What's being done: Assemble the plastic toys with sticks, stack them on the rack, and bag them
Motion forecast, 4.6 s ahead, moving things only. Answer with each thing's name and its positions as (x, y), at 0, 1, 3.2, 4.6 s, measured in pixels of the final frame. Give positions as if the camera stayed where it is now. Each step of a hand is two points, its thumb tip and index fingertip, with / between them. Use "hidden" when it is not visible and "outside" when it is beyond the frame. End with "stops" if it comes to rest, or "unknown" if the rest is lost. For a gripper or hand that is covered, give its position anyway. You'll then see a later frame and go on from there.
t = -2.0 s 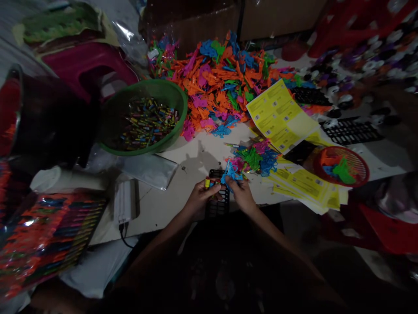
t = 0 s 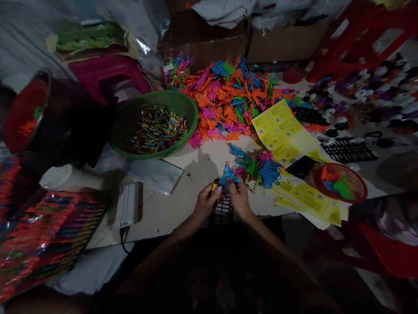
blue plastic toy: (228, 176) (230, 167) hidden hidden
left hand: (220, 187)/(221, 189) (227, 184)/(226, 181) (155, 112)/(153, 112) (232, 188)/(229, 181)
right hand: (233, 177)/(230, 179) (235, 169)/(239, 162) (251, 179)/(255, 169) (232, 173)/(228, 179)

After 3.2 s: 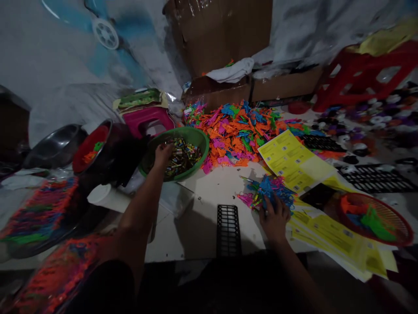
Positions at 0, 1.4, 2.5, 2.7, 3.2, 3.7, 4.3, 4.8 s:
handful of colored sticks: hidden (230, 209) (227, 211) (228, 212) (228, 215) (217, 204) (214, 204) (220, 213)
green plastic toy: hidden hidden hidden hidden hidden hidden (219, 184) (218, 195)
left hand: (175, 145)/(174, 145) (239, 213)/(236, 206) (234, 206)/(230, 205) (231, 204)/(227, 204) (239, 219)/(239, 218) (222, 206)/(218, 203) (220, 204)/(217, 203) (228, 219)/(223, 215)
right hand: (262, 207)/(264, 196) (239, 198)/(236, 204) (237, 204)/(234, 216) (233, 207)/(232, 216) (238, 199)/(235, 206) (242, 156)/(249, 146) (227, 191)/(223, 186) (226, 201)/(226, 197)

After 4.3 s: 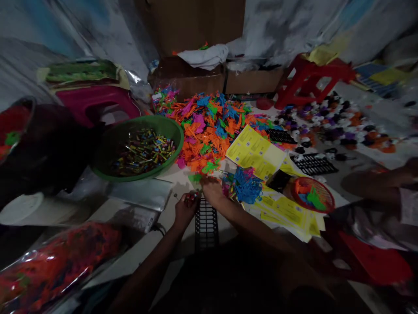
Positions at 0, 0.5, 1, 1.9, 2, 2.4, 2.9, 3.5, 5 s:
handful of colored sticks: (191, 200) (197, 209) (198, 205) (200, 210) (200, 210) (202, 211) (206, 217) (192, 207) (205, 211)
green plastic toy: (196, 178) (195, 190) (220, 215) (225, 200) (226, 202) (230, 202) (228, 205) hidden hidden
left hand: (198, 199)/(194, 198) (206, 213)/(201, 210) (211, 209)/(208, 203) (214, 212)/(208, 203) (215, 214)/(209, 204) (215, 215)/(211, 209) (213, 221)/(213, 210) (206, 208)/(201, 206) (216, 211)/(214, 202)
right hand: (204, 185)/(200, 181) (204, 195)/(203, 191) (223, 204)/(218, 200) (226, 202)/(223, 203) (224, 202)/(221, 205) (226, 203)/(224, 205) (226, 206)/(225, 210) (234, 176)/(238, 173) (226, 195)/(223, 196)

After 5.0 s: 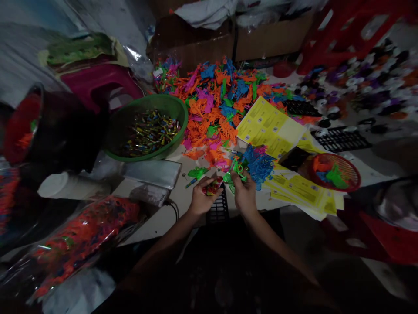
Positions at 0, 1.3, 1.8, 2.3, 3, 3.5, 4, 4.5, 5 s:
handful of colored sticks: (211, 188) (198, 186) (202, 178) (205, 180) (212, 186) (195, 181) (190, 174) (190, 178) (202, 173)
green plastic toy: (197, 174) (197, 174) (197, 174) (197, 174) (197, 174) (197, 174) (197, 174) (196, 175) (218, 164)
orange plastic toy: hidden (217, 158) (222, 153) (225, 174) (229, 173) hidden hidden hidden hidden
orange plastic toy: hidden hidden hidden hidden hidden (216, 153) (216, 153) (230, 158) (221, 180)
left hand: (223, 189)/(220, 180) (203, 186)/(204, 180) (213, 179)/(209, 178) (219, 181)/(214, 178) (225, 187)/(220, 179) (209, 182)/(202, 177) (202, 173)/(199, 171) (192, 178)/(192, 175) (213, 171)/(211, 170)
right hand: (233, 172)/(230, 174) (221, 163)/(224, 157) (224, 161)/(222, 161) (222, 170)/(222, 175) (229, 170)/(227, 172) (241, 147)/(245, 144) (220, 158)/(219, 155) (233, 169)/(229, 159) (237, 177)/(224, 174)

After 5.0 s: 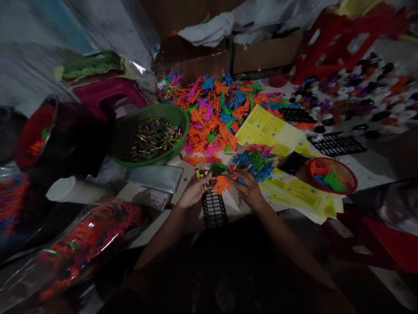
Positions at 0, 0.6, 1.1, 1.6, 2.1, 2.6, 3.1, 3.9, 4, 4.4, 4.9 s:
handful of colored sticks: (203, 177) (203, 198) (208, 197) (194, 188) (187, 183) (202, 185) (210, 190) (208, 192) (209, 193) (208, 192) (188, 165)
orange plastic toy: (221, 184) (231, 196) (229, 195) (245, 170) hidden hidden hidden hidden hidden hidden hidden
orange plastic toy: hidden hidden hidden hidden (217, 159) (230, 179) (230, 184) (236, 193) (235, 198) (232, 198) hidden
left hand: (214, 175)/(212, 174) (217, 201)/(213, 193) (221, 205)/(220, 202) (208, 187)/(206, 185) (199, 178)/(197, 179) (214, 184)/(212, 181) (225, 193)/(222, 190) (214, 182)/(212, 187) (216, 183)/(214, 188) (217, 182)/(215, 187) (198, 166)/(194, 163)
right hand: (236, 181)/(224, 178) (228, 192)/(224, 189) (227, 191)/(221, 193) (244, 161)/(249, 158) (223, 162)/(224, 162) (236, 182)/(238, 181) (227, 189)/(232, 168) (225, 194)/(225, 191) (225, 196)/(224, 193) (224, 196)/(222, 192) (254, 163)/(267, 154)

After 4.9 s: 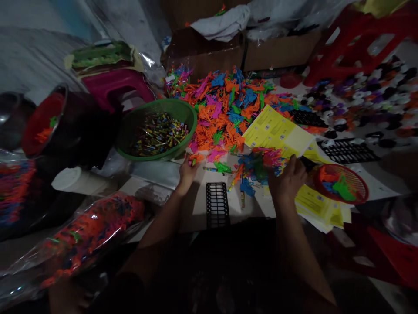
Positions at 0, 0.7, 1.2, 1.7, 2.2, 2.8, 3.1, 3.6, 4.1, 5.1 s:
handful of colored sticks: (193, 162) (214, 189) (220, 190) (221, 179) (209, 165) (223, 193) (221, 192) (220, 187) (224, 195) (217, 188)
orange plastic toy: (195, 158) (243, 179) (241, 178) (249, 170) hidden hidden hidden hidden hidden hidden
pink plastic toy: (216, 155) (216, 155) (216, 155) (216, 155) (221, 159) (244, 184) (242, 182) (244, 183) (241, 187) hidden
left hand: (203, 164)/(199, 160) (221, 180)/(220, 184) (234, 192)/(229, 187) (230, 177)/(228, 170) (219, 166)/(215, 162) (234, 188)/(231, 185) (228, 184)/(228, 184) (234, 188)/(229, 185) (238, 197)/(233, 194) (226, 183)/(226, 183)
right hand: (262, 165)/(277, 157) (240, 180)/(238, 180) (239, 183)/(236, 182) (248, 173)/(247, 172) (246, 179)/(241, 176) (244, 183)/(244, 190) (244, 182)/(242, 181) (243, 185)/(240, 186) (238, 188)/(236, 192) (228, 187)/(226, 188)

